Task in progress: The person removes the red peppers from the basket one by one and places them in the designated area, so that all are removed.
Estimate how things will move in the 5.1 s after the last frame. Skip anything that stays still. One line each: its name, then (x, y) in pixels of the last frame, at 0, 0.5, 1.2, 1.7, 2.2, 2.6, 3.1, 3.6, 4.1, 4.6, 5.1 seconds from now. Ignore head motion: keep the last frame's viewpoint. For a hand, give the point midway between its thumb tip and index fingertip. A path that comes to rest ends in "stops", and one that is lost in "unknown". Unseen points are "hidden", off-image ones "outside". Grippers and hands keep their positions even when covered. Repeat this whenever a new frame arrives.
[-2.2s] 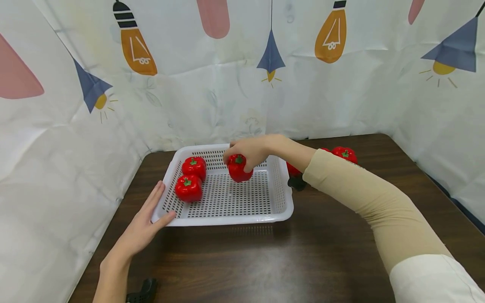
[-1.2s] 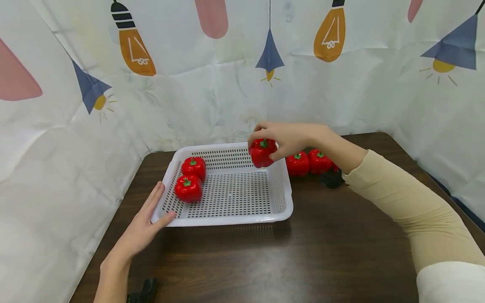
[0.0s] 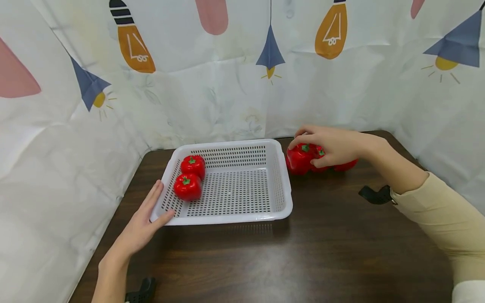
red bell pepper: (302, 157) (307, 170) (305, 187) (303, 185) (302, 181) stops
right hand: (296, 158) (301, 170) (300, 190) (297, 187) (295, 184) (296, 181) (287, 167) (263, 159) (238, 161) (215, 168) (195, 179)

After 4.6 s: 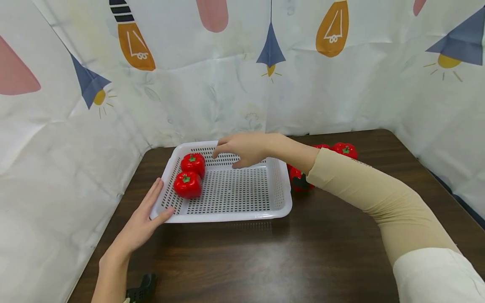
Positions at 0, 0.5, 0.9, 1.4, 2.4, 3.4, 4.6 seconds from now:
red bell pepper: (187, 185) (187, 185) (187, 185) (187, 187) (190, 189) (200, 193) (224, 190)
right hand: (215, 166) (195, 177) (185, 184) (182, 190) (180, 194) (185, 196) (211, 194)

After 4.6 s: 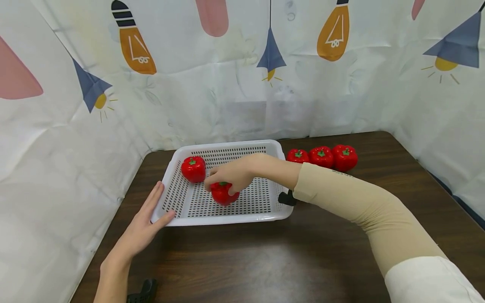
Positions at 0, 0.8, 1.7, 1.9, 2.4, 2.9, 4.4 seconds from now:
red bell pepper: (224, 192) (250, 172) (287, 159) (296, 158) (320, 157) (336, 166) (331, 180)
right hand: (212, 197) (240, 176) (278, 160) (288, 159) (312, 157) (329, 166) (324, 183)

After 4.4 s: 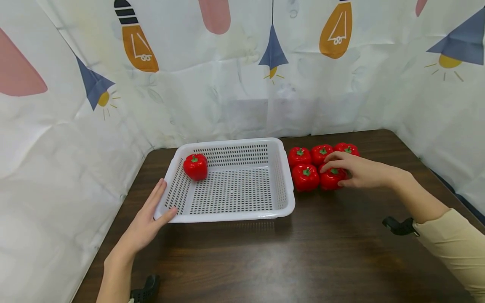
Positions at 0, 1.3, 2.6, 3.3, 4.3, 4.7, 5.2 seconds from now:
red bell pepper: (196, 167) (196, 167) (196, 167) (196, 167) (193, 169) (197, 173) (206, 179)
right hand: (326, 181) (298, 156) (223, 148) (191, 160) (181, 172) (182, 176) (191, 184)

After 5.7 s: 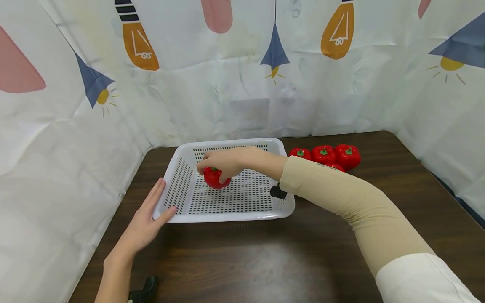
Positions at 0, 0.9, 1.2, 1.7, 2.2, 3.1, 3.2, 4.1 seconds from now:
red bell pepper: (217, 176) (252, 161) (273, 156) (306, 148) (327, 148) (363, 157) (366, 159) (365, 176)
right hand: (202, 182) (241, 168) (261, 162) (296, 153) (319, 153) (355, 160) (359, 162) (357, 180)

